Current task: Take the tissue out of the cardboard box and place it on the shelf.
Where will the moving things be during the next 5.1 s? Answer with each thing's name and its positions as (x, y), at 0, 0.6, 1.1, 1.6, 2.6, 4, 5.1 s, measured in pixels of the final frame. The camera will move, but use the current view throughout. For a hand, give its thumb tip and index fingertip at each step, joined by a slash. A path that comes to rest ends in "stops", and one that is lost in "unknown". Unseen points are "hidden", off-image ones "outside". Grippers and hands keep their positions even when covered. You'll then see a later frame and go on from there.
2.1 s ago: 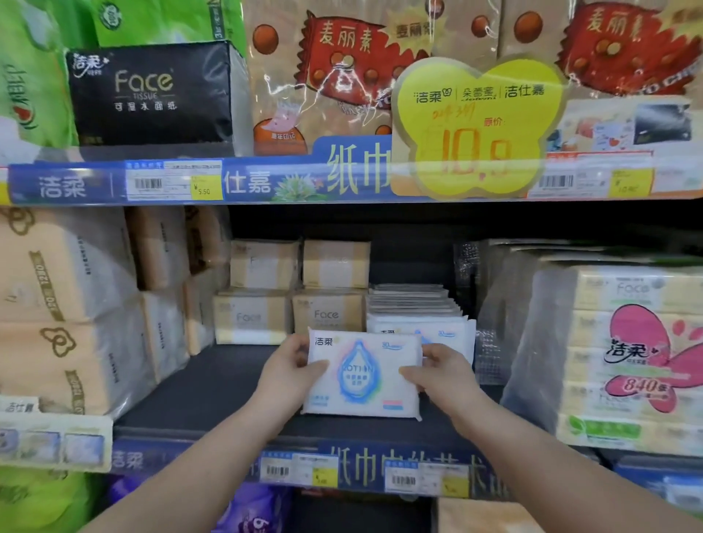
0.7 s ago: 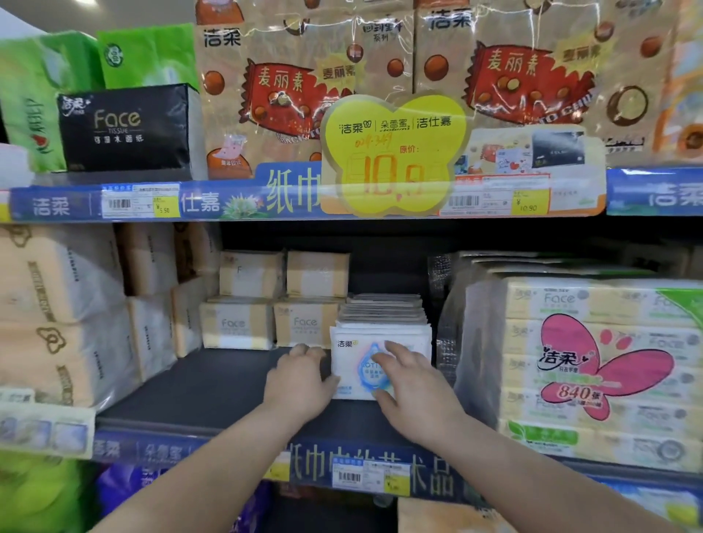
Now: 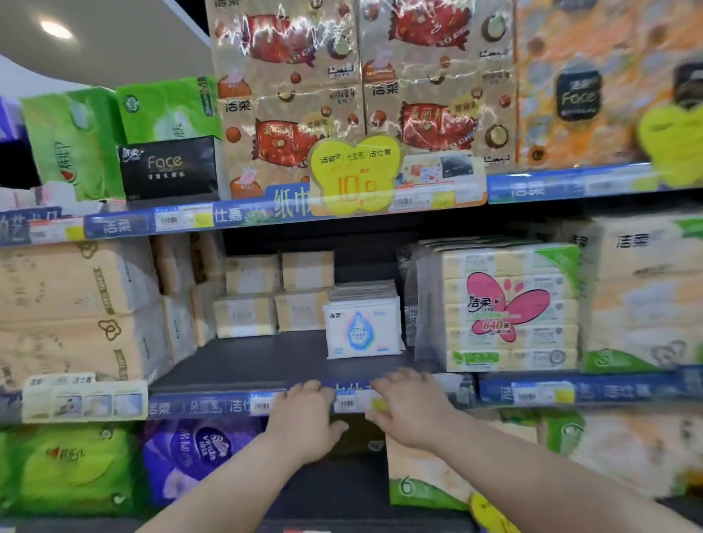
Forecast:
left hand: (346, 419)/(332, 396) outside unknown
right hand: (366, 407)/(373, 382) outside unknown

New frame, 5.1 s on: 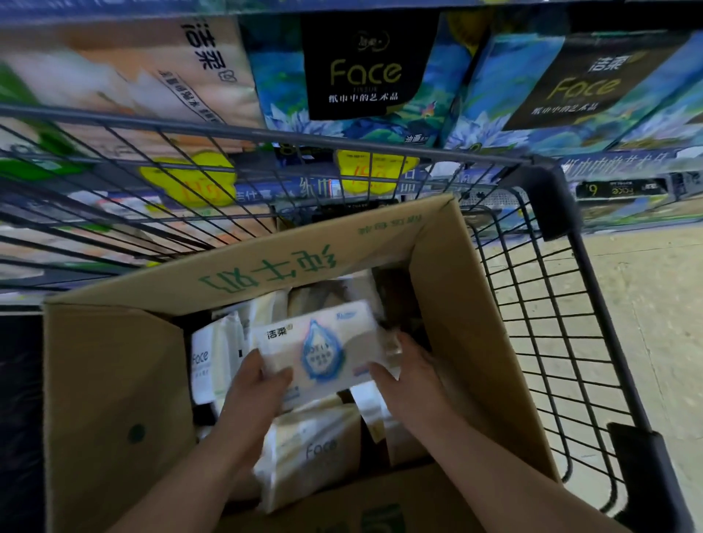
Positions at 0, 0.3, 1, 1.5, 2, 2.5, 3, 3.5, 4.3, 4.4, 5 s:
white tissue pack with blue droplet: (321, 353) (306, 374) (193, 373) hidden hidden hidden hidden hidden hidden hidden hidden
left hand: (287, 374)/(290, 356) (273, 390)/(271, 373) (95, 442)/(71, 425) unknown
right hand: (369, 359)/(394, 323) (344, 371)/(351, 358) (255, 361)/(271, 331) unknown

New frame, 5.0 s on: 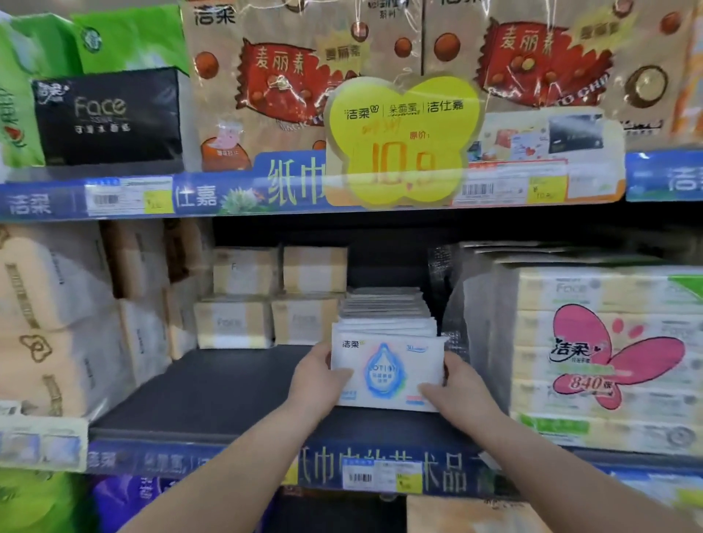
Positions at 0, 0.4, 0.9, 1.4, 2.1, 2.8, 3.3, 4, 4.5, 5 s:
left hand: (346, 371)/(344, 350) (345, 379)/(339, 361) (346, 374)/(335, 357) (355, 380)/(351, 352) outside unknown
right hand: (425, 387)/(428, 364) (418, 390)/(434, 364) (419, 385)/(438, 354) (404, 402)/(424, 361) outside unknown

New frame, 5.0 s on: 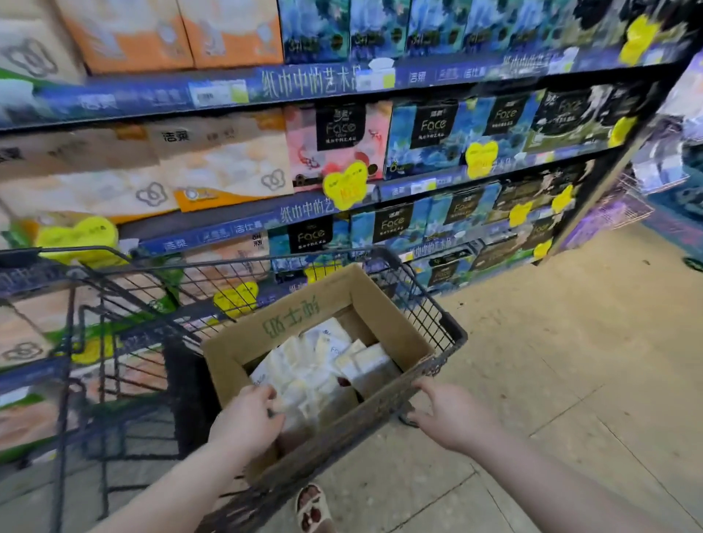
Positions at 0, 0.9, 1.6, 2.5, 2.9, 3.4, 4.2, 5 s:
pair of cream Face tissue packs: (333, 404) (333, 404) (335, 403) (318, 354) (303, 323) (241, 304) hidden hidden
left hand: (286, 404)/(277, 388) (317, 397)/(296, 397) (323, 401)/(295, 414) (300, 357)/(293, 353) (283, 327)/(271, 325) (219, 308)/(187, 320) unknown
right hand: (407, 407)/(409, 383) (353, 365)/(348, 362) (346, 382)/(344, 378) (325, 343)/(332, 341) (312, 310)/(316, 304) (249, 287)/(250, 276) unknown

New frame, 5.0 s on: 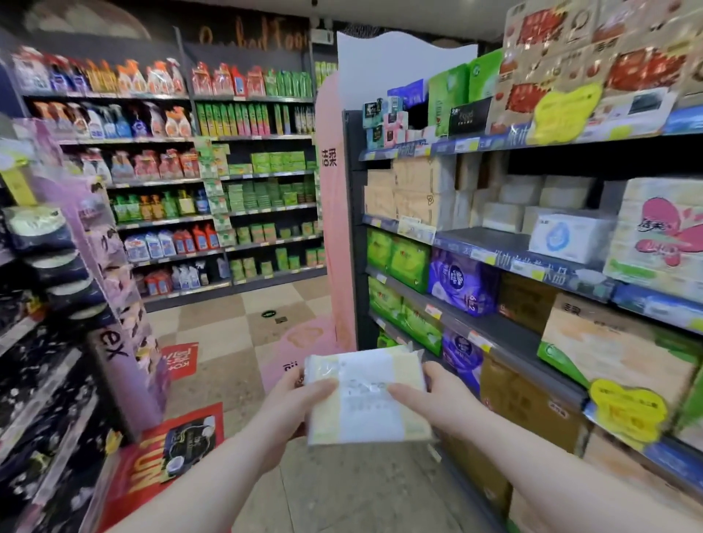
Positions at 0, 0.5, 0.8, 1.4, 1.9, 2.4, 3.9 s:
pair of cream Face tissue packs: (367, 397) (398, 328) (398, 284) (441, 252) (483, 225) (504, 224) (541, 228)
left hand: (340, 385)/(335, 371) (379, 312)/(377, 307) (381, 266)/(381, 265) (426, 237)/(426, 236) (469, 217)/(471, 211) (488, 216)/(489, 209) (505, 217)/(511, 202)
right hand: (386, 384)/(407, 374) (410, 317)/(426, 317) (408, 275)/(426, 277) (448, 242)/(463, 245) (490, 219)/(506, 219) (510, 222)/(527, 218) (534, 224)/(548, 208)

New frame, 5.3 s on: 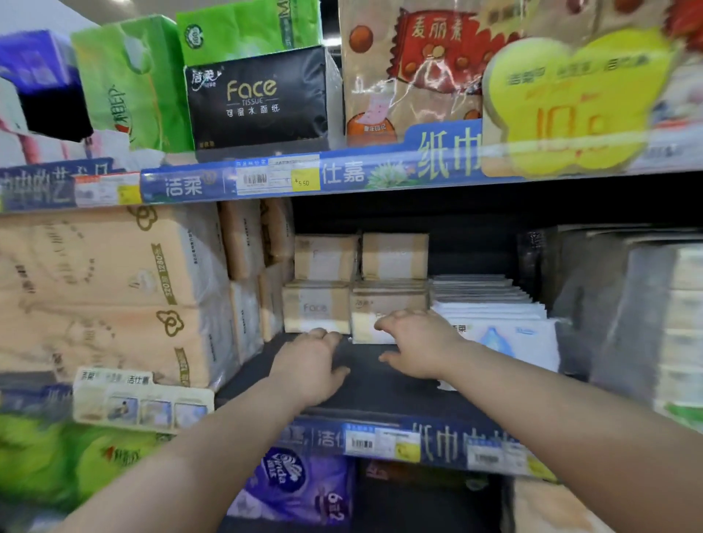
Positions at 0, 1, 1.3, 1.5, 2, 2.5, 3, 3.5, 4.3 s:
left hand: (348, 363)/(340, 330) outside unknown

